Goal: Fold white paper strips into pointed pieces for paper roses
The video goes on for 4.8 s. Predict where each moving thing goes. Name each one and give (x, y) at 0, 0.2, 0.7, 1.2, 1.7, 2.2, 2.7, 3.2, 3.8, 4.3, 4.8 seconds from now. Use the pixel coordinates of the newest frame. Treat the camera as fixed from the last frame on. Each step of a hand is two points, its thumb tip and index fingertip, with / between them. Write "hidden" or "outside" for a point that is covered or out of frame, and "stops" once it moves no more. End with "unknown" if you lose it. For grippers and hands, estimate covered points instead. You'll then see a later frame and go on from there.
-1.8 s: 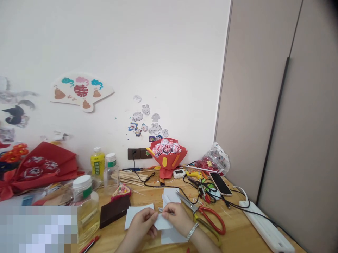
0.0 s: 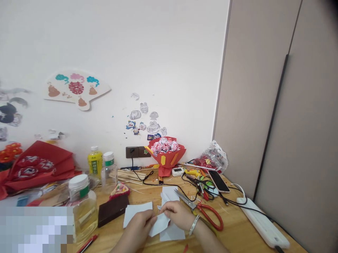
white paper strip: (160, 224) (160, 220) (160, 213) (161, 226) (159, 212) (156, 208) (157, 209) (157, 207) (158, 212) (158, 215) (159, 216)
left hand: (157, 215)/(155, 227) (156, 213)/(153, 226) (156, 210)/(153, 223) (160, 213)/(157, 222) (156, 206)/(150, 210) (154, 207)/(151, 205) (154, 207)/(154, 204) (152, 205)/(154, 203) (157, 209)/(156, 211) (159, 211)/(158, 215) (159, 209)/(155, 218)
right hand: (166, 214)/(159, 217) (168, 209)/(161, 209) (167, 200)/(165, 198) (161, 211)/(160, 210) (160, 213)/(157, 205) (162, 206)/(163, 207) (163, 205)/(161, 207) (164, 204)/(161, 202) (163, 209)/(160, 207) (161, 211)/(162, 219) (160, 212)/(162, 219)

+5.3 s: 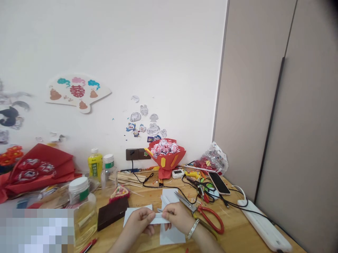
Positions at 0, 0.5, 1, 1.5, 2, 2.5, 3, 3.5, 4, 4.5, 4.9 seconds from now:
white paper strip: (158, 219) (158, 218) (158, 217) (157, 217) (153, 211) (155, 218) (155, 218) (154, 217) (154, 215) (153, 215) (156, 218)
left hand: (158, 212)/(153, 220) (156, 211)/(152, 219) (156, 211)/(152, 218) (154, 217)/(154, 215) (157, 214)/(155, 211) (155, 209)/(154, 213) (154, 207)/(153, 212) (152, 205)/(154, 210) (150, 205)/(152, 209) (148, 205)/(150, 207) (156, 210)/(156, 218)
right hand: (161, 214)/(162, 222) (162, 213)/(163, 222) (163, 213)/(160, 219) (164, 219)/(158, 213) (160, 219)/(158, 217) (156, 221)/(160, 216) (154, 227)/(157, 225) (157, 221)/(159, 226) (156, 220)/(158, 224) (156, 222)/(157, 224) (155, 221)/(159, 233)

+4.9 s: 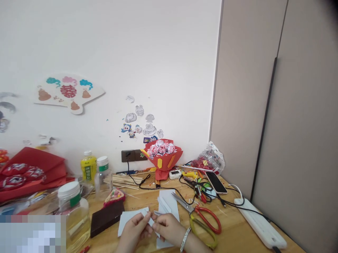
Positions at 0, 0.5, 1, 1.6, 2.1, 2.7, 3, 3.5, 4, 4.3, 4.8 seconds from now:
white paper strip: (151, 222) (147, 223) (147, 219) (160, 205) stops
white paper strip: (129, 218) (129, 218) (129, 218) (129, 218) (139, 219) (136, 216) (144, 224) (145, 220) (148, 223) (147, 217) (140, 222)
left hand: (152, 213)/(152, 222) (146, 211)/(150, 215) (143, 207)/(146, 208) (143, 228)/(144, 217) (138, 219)/(145, 213) (140, 211)/(143, 210) (149, 211)/(152, 213) (156, 224)/(154, 209) (157, 224)/(159, 219) (153, 218)/(149, 210) (149, 212)/(150, 209)
right hand: (151, 225)/(156, 236) (151, 230)/(155, 238) (154, 223)/(157, 231) (170, 208)/(168, 206) (168, 210)/(164, 210) (162, 216)/(158, 213) (157, 219)/(157, 218) (155, 217)/(156, 222) (156, 213)/(162, 216) (160, 206)/(166, 212) (146, 228)/(152, 227)

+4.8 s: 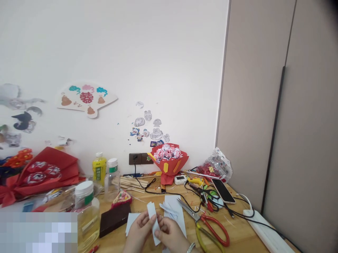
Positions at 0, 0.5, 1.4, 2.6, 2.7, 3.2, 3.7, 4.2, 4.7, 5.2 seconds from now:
white paper strip: (154, 222) (152, 223) (150, 225) (150, 220) (150, 219) (150, 219) (149, 219) (148, 216) (148, 218) (146, 222)
left hand: (157, 216)/(157, 213) (155, 215)/(155, 214) (152, 214)/(150, 213) (161, 221)/(162, 223) (161, 220)/(161, 223) (160, 219)/(160, 226) (160, 219)/(160, 226) (160, 220)/(155, 231) (156, 216)/(157, 228) (151, 211)/(154, 225)

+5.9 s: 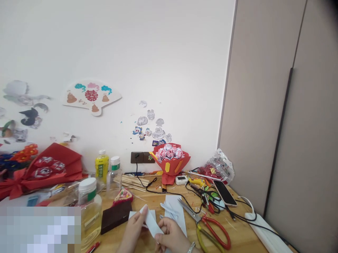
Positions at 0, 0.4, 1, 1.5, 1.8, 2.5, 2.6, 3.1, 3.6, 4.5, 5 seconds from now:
white paper strip: (151, 222) (150, 220) (151, 220) (150, 218) (153, 220) (152, 223) (152, 223) (152, 218) (151, 214) (153, 216) (155, 216)
left hand: (149, 208)/(149, 221) (159, 220)/(152, 248) (162, 222)/(155, 246) (158, 218)/(151, 245) (153, 213)/(150, 241) (144, 206)/(144, 229) (144, 207)/(144, 229) (144, 206)/(146, 226) (154, 211)/(157, 227) (156, 217)/(158, 224) (159, 226)/(158, 230)
right hand: (153, 238)/(158, 232) (154, 235)/(157, 227) (155, 236)/(157, 227) (155, 233)/(156, 226) (155, 232)/(156, 229) (153, 235)/(156, 230) (154, 232)/(158, 229) (160, 221)/(164, 226) (162, 222)/(164, 228) (164, 226)/(158, 224) (163, 230)/(160, 230)

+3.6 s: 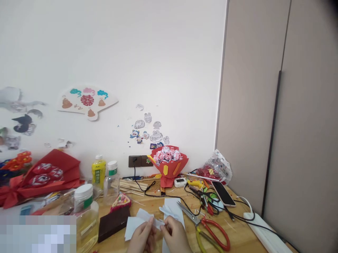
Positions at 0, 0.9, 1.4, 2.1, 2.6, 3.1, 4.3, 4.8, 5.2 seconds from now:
white paper strip: (149, 219) (152, 220) (153, 220) (158, 222) (156, 221) (159, 221) stops
left hand: (152, 216)/(156, 232) (154, 222)/(157, 228) (158, 230)/(156, 235) (160, 242)/(163, 238) (158, 239)/(161, 234) (161, 238)/(163, 234) (161, 233)/(161, 238) (163, 238)/(163, 238) (162, 232)/(164, 237)
right hand: (161, 226)/(163, 232) (162, 230)/(157, 229) (161, 234)/(159, 235) (160, 235)/(161, 227) (159, 230)/(161, 228) (163, 227)/(163, 227) (161, 233)/(157, 234) (160, 233)/(160, 234) (163, 233)/(161, 230)

